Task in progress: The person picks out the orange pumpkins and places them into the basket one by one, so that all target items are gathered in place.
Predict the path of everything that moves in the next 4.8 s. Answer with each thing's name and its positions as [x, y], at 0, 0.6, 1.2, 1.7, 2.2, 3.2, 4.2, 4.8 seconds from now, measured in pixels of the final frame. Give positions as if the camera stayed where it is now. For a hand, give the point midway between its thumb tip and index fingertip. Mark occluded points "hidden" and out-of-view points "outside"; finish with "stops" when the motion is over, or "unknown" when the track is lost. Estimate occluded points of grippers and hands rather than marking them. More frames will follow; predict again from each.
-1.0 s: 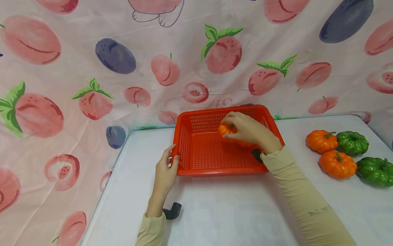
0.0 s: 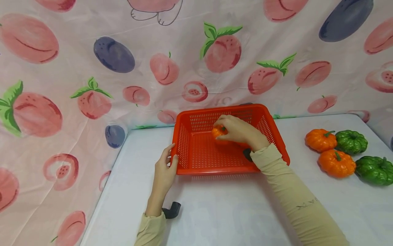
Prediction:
right hand: [216, 134] [215, 135] [215, 136] [216, 136] [215, 136] [218, 134] [228, 131] [242, 132]

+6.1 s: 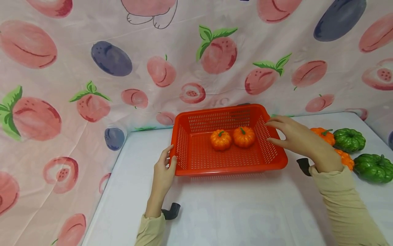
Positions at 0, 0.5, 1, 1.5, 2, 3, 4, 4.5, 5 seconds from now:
small orange pumpkin: [344, 161] [344, 161] [344, 161] [344, 161] [344, 161] [331, 162] [330, 162] [329, 159] [327, 156]
right hand: [267, 134] [277, 138] [285, 140] [294, 144] [303, 149] [320, 158] [325, 161] [324, 159] [321, 156]

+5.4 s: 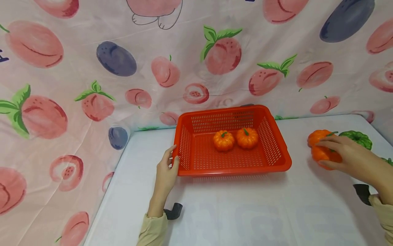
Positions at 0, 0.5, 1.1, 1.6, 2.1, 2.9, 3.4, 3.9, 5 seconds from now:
small orange pumpkin: [327, 156] [320, 153] [313, 150] [306, 146] [299, 144] [289, 142] [280, 142] [272, 142] [261, 146]
right hand: [318, 156] [312, 154] [303, 152] [299, 149] [292, 148] [281, 145] [272, 144] [265, 145] [256, 149]

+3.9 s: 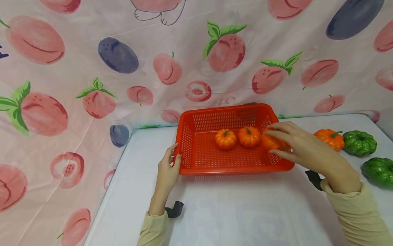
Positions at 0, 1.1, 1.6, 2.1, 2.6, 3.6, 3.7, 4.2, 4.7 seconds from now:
small orange pumpkin: [276, 141] [265, 146] [261, 148] [259, 149] [258, 151] [255, 152] stops
right hand: [268, 144] [259, 149] [255, 150] [253, 152] [252, 152] [248, 151] [248, 151] [253, 149] [261, 145]

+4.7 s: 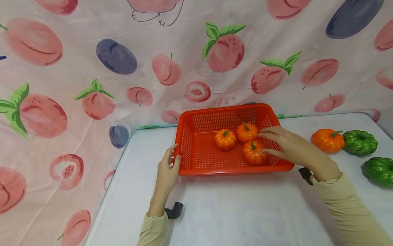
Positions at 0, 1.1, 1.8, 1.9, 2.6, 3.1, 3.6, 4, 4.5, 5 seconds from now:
right hand: [261, 145] [277, 140] [287, 138] [289, 138] [298, 137] [306, 137] [312, 137] [316, 138] stops

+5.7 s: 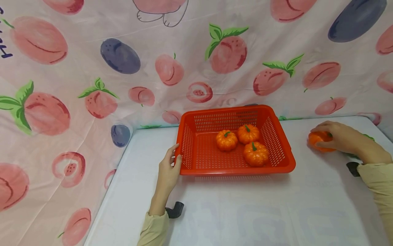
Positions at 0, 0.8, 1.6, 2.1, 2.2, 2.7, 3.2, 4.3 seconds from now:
small orange pumpkin: [322, 140] [315, 133] [309, 130] [303, 127] [300, 126] [290, 126] [278, 127] [255, 133]
right hand: [314, 140] [306, 136] [302, 132] [296, 130] [294, 130] [284, 128] [272, 128] [250, 133]

